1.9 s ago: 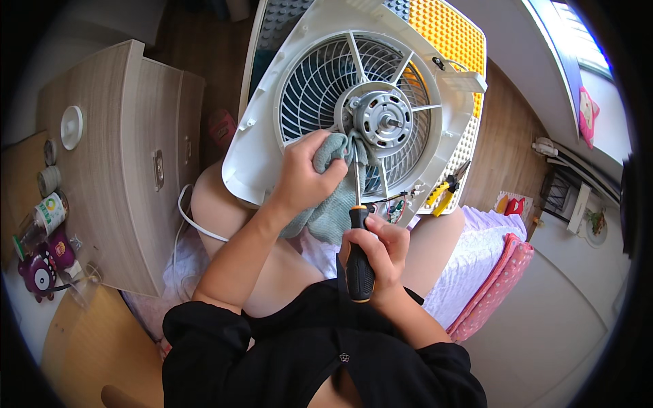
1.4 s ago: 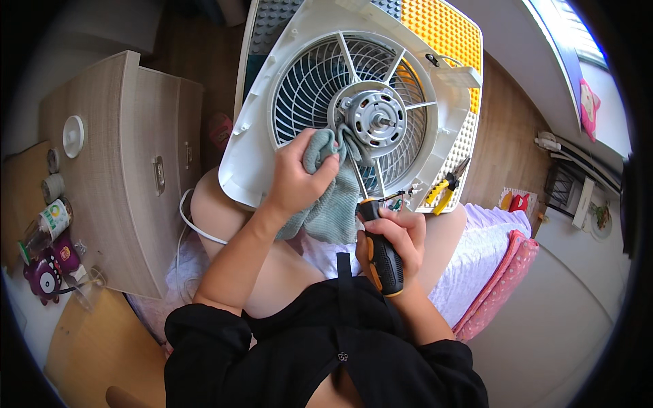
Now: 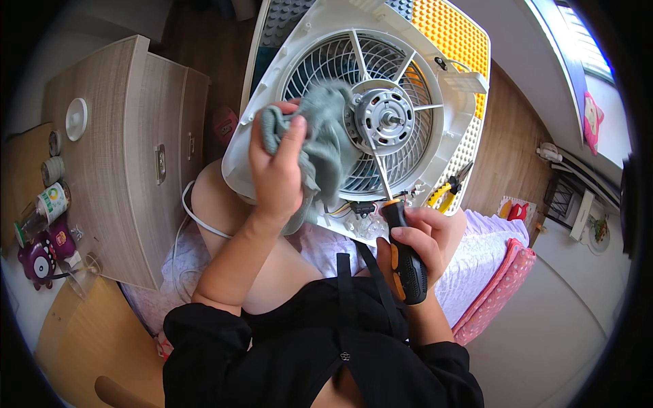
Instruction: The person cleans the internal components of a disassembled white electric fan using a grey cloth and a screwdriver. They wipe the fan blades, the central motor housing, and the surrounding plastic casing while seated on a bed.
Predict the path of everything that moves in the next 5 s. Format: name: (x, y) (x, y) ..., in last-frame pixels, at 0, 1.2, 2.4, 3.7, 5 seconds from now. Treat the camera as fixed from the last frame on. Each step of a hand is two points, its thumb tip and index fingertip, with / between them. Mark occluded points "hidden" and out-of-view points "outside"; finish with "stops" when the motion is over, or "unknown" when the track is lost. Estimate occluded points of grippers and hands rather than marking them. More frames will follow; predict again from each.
grey cloth: (318, 151) (342, 175) (352, 186) (344, 194) (351, 186)
black and orange screwdriver: (397, 219) (347, 219) (356, 234) (415, 264) (405, 253)
left hand: (296, 120)/(292, 110) (351, 155)/(346, 144) (349, 158)/(356, 156) (351, 187)/(352, 164) (359, 181)/(353, 168)
right hand: (381, 242)/(395, 233) (350, 238)/(339, 206) (353, 242)/(349, 232) (399, 283)/(414, 270) (397, 273)/(408, 267)

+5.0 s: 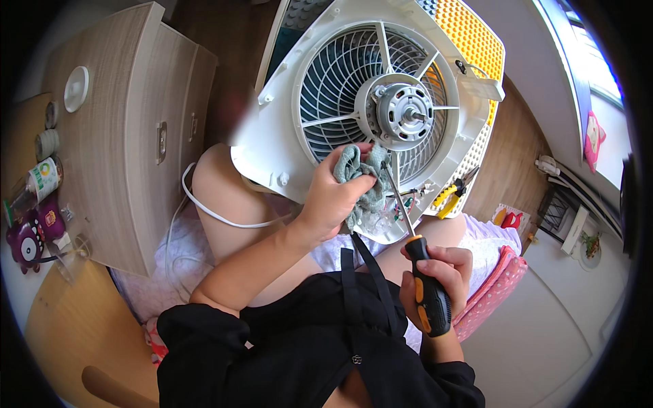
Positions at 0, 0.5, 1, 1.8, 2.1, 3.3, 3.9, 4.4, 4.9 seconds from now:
grey cloth: (364, 178) (368, 173) (369, 172) (362, 170) (361, 168) (360, 162) (358, 172) (361, 178) (360, 182)
black and orange screwdriver: (418, 251) (411, 235) (400, 227) (383, 224) (372, 219) (359, 214) (370, 210) (382, 203) (392, 197)
left hand: (374, 174)/(368, 161) (378, 158)/(371, 156) (375, 156)/(368, 146) (369, 151)/(364, 141) (372, 155)/(364, 139) (367, 151)/(361, 136) (365, 149)/(363, 139) (366, 148)/(361, 137) (365, 157)/(363, 145)
right hand: (408, 271)/(422, 264) (400, 255)/(412, 246) (390, 244)/(400, 233) (393, 254)/(384, 217) (365, 242)/(366, 222) (360, 228)/(363, 193) (356, 226)/(374, 194) (372, 222)/(387, 190) (386, 220)/(395, 189)

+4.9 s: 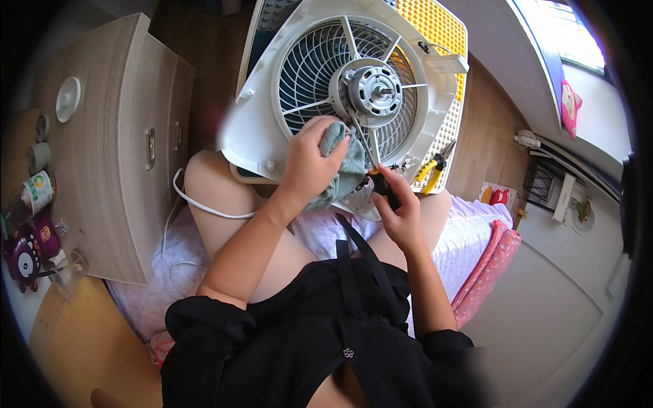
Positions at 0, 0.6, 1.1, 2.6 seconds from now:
grey cloth: (343, 163) (346, 169) (340, 158) (343, 200)
black and orange screwdriver: (375, 175) (383, 202) (405, 208) (457, 210)
left hand: (345, 139)/(341, 128) (351, 169)/(351, 156) (326, 145)/(332, 122) (330, 199)/(324, 178)
right hand: (373, 199)/(377, 167) (391, 231)/(391, 197) (411, 233)/(408, 201) (464, 220)/(443, 199)

